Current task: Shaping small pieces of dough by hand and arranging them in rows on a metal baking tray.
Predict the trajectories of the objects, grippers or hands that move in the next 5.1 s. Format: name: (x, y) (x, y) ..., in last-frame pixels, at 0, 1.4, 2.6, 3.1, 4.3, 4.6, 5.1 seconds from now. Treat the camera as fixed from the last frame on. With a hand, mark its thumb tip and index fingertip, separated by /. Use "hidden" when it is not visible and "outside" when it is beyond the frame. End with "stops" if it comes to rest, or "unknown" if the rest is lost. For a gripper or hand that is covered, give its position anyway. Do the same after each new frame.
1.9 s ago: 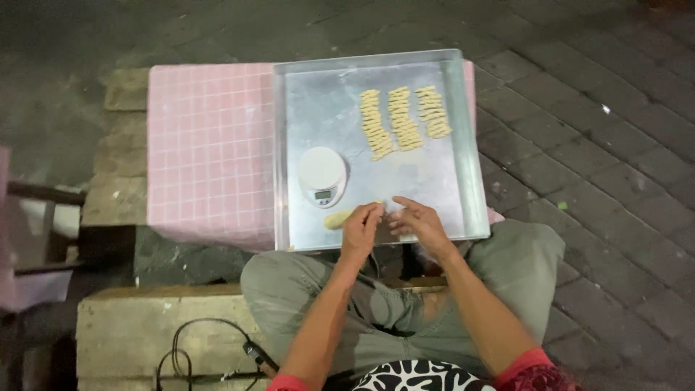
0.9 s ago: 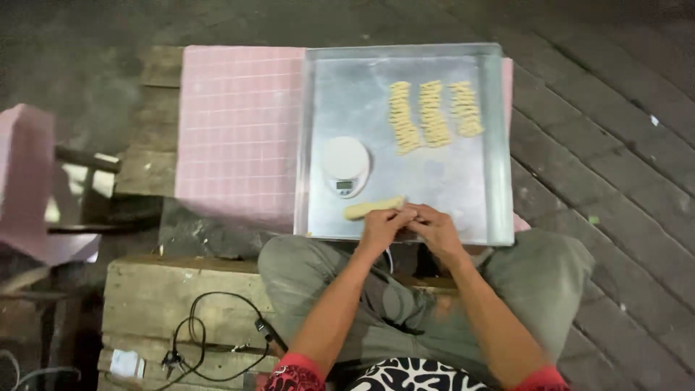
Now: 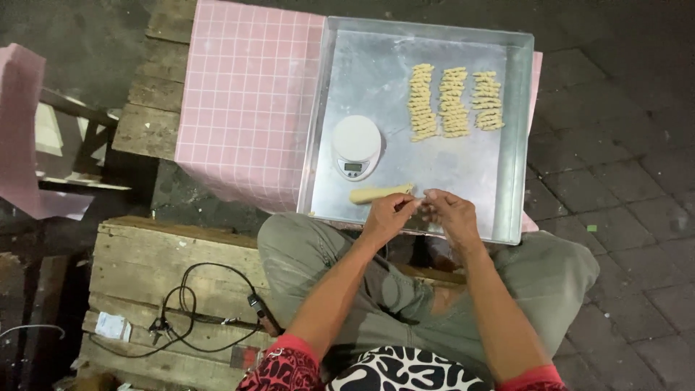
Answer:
small dough piece: (419, 200) hidden hidden hidden (403, 190) (401, 190) (401, 197)
left hand: (414, 197)/(416, 198) (410, 202)/(422, 170) (401, 185)/(408, 155) (400, 178)/(410, 153) (394, 178)/(400, 176) (394, 190)/(394, 181) (396, 199)/(399, 190)
right hand: (428, 193)/(428, 189) (446, 200)/(453, 137) (445, 161)/(456, 131) (464, 146)/(469, 130) (407, 192)/(408, 186) (412, 189)/(417, 188) (408, 197)/(413, 192)

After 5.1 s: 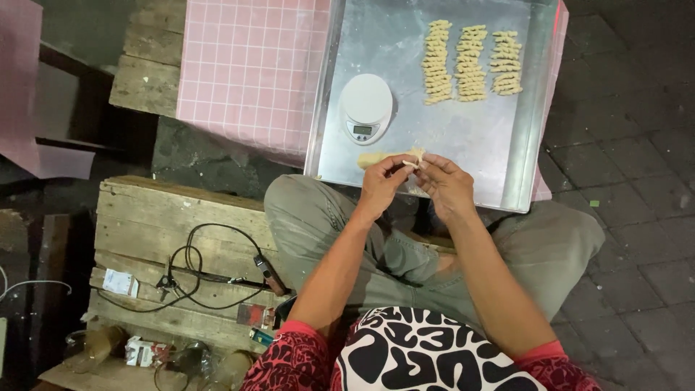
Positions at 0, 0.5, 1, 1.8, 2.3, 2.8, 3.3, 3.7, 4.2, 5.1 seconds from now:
left hand: (409, 167)/(412, 157) (409, 162)/(409, 152) (409, 165)/(406, 155) (408, 162)/(407, 158) (405, 161)/(405, 159) (402, 161)/(397, 154) (404, 161)/(401, 155) (401, 162)/(399, 154) (413, 170)/(411, 159) (414, 167)/(415, 164)
right hand: (421, 164)/(426, 160) (416, 170)/(418, 165) (417, 170)/(421, 166) (413, 168)/(417, 164) (414, 169)/(420, 160) (411, 171)/(414, 157) (411, 173)/(412, 159) (410, 174)/(412, 162) (429, 167)/(427, 159) (432, 166)/(434, 159)

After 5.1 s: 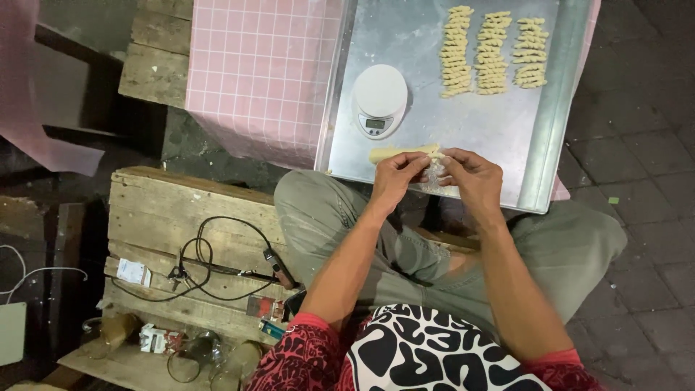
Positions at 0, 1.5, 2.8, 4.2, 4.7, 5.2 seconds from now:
small dough piece: (434, 159) (466, 89) stops
small dough piece: hidden hidden (445, 154) (417, 129) (430, 143) (432, 147)
thick dough log: (402, 152) (416, 152) (391, 155) (410, 151) stops
left hand: (426, 159)/(426, 156) (423, 162)/(419, 147) (436, 158)/(438, 147) (412, 131)/(415, 126) (422, 145)/(424, 139) (433, 150)/(430, 139)
right hand: (444, 159)/(447, 152) (452, 124)/(456, 112) (449, 155)/(452, 148) (434, 150)/(437, 144) (441, 146)/(443, 143) (440, 143)/(443, 145)

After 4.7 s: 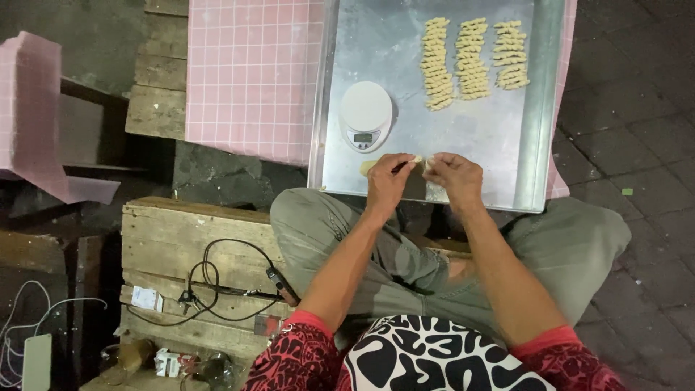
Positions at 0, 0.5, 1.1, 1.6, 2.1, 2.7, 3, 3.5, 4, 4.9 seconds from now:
small dough piece: (418, 160) (422, 164) (424, 161) (421, 161) (396, 136) (437, 181) (438, 187) (443, 201) stops
left hand: (411, 162)/(412, 156) (421, 166)/(419, 156) (421, 165)/(417, 157) (417, 163)/(417, 158) (395, 136)/(392, 130) (431, 183)/(433, 177) (435, 189)/(433, 183) (438, 199)/(434, 192) stops
right hand: (431, 162)/(434, 158) (430, 159)/(433, 160) (428, 162)/(432, 160) (424, 165)/(430, 163) (422, 166)/(433, 150) (444, 182)/(444, 174) (441, 193)/(450, 184) (445, 214)/(452, 200) (438, 213)/(445, 204) (439, 206)/(449, 193)

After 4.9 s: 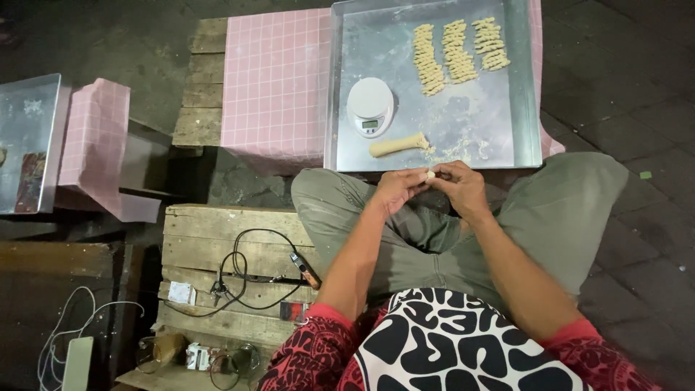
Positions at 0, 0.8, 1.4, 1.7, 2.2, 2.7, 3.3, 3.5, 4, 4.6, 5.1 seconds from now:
small dough piece: (430, 174) (400, 142) (409, 142) (417, 150) (417, 153) (417, 154) (420, 157) (418, 155) stops
left hand: (425, 174)/(425, 171) (400, 146)/(393, 139) (403, 145)/(402, 141) (413, 150)/(412, 147) (411, 147)/(413, 146) (410, 153)/(415, 153) (411, 156)/(412, 150) (412, 152)/(414, 144) (410, 154)/(413, 155) stops
right hand: (428, 178)/(435, 167) (438, 156)/(443, 147) (427, 148)/(431, 135) (423, 151)/(424, 145) (421, 154)/(423, 149) (418, 158)/(422, 149) (424, 155)/(426, 153) (424, 156)/(424, 156) (419, 158)/(421, 143) (417, 154)/(420, 144) (416, 151)/(419, 145)

